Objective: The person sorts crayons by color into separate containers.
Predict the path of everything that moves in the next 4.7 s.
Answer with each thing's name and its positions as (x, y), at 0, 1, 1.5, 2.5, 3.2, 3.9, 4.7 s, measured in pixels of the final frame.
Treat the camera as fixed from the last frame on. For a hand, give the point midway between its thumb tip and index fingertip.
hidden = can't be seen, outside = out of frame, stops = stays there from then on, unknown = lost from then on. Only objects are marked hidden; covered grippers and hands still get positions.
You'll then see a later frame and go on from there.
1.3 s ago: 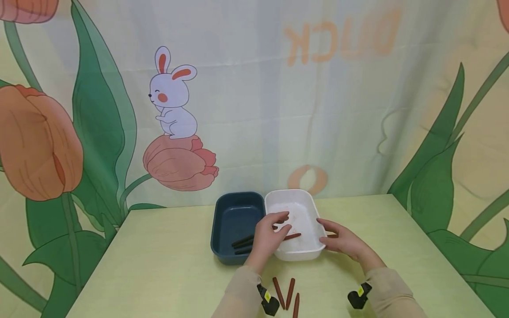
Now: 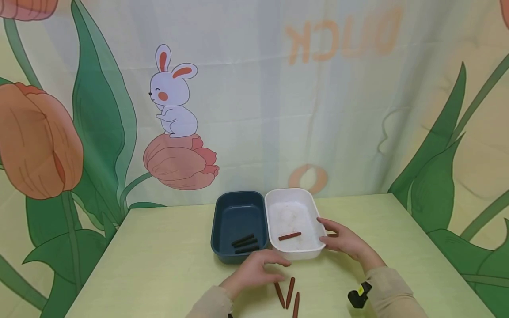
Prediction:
reddish-brown crayon: (280, 293) (279, 292) (279, 292) (289, 272) (299, 247) (290, 220) (288, 215)
left hand: (285, 262) (280, 277) (279, 279) (287, 261) (297, 240) (289, 217) (287, 211)

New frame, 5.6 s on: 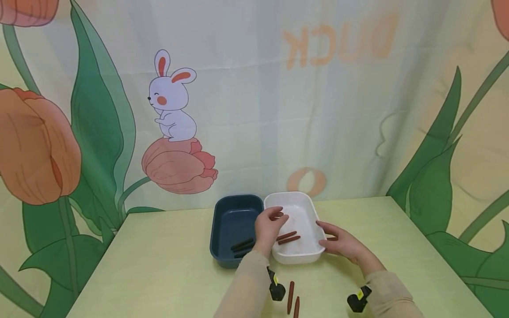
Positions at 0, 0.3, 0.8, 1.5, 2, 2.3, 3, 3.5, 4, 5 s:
reddish-brown crayon: (290, 297) (290, 297) (290, 297) (290, 297) (290, 297) (290, 297) (290, 297) (290, 298) (288, 300) (290, 270)
left hand: (283, 208) (288, 210) (292, 219) (301, 246) (304, 274) (297, 282) (291, 282) (291, 284) (287, 285) (289, 259)

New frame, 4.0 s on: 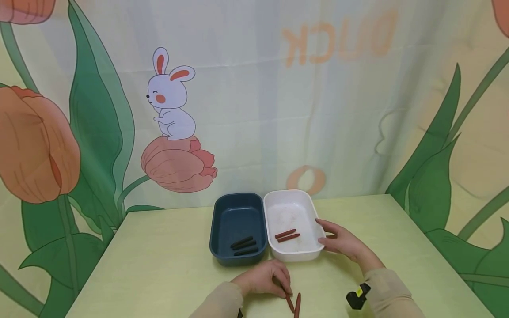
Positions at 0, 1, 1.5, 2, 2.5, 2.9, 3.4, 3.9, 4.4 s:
reddish-brown crayon: (287, 298) (289, 268) (286, 237) (287, 222) (285, 212) (282, 210) (280, 211) hidden hidden
left hand: (286, 283) (288, 257) (285, 232) (287, 217) (285, 207) (282, 207) (280, 206) (282, 207) (284, 215)

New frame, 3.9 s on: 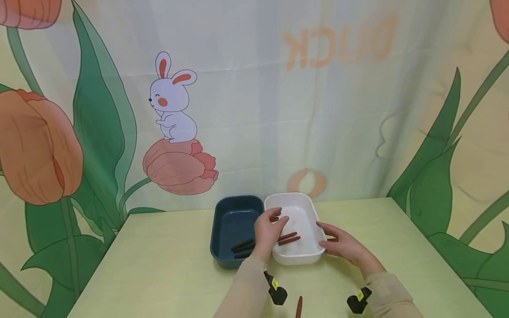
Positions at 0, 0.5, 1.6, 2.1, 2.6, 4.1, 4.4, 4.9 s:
reddish-brown crayon: (299, 307) (299, 307) (299, 307) (299, 307) (299, 307) (297, 306) (296, 303) (293, 278)
left hand: (283, 209) (285, 217) (296, 268) (298, 283) (297, 292) (295, 297) (293, 293) (290, 269)

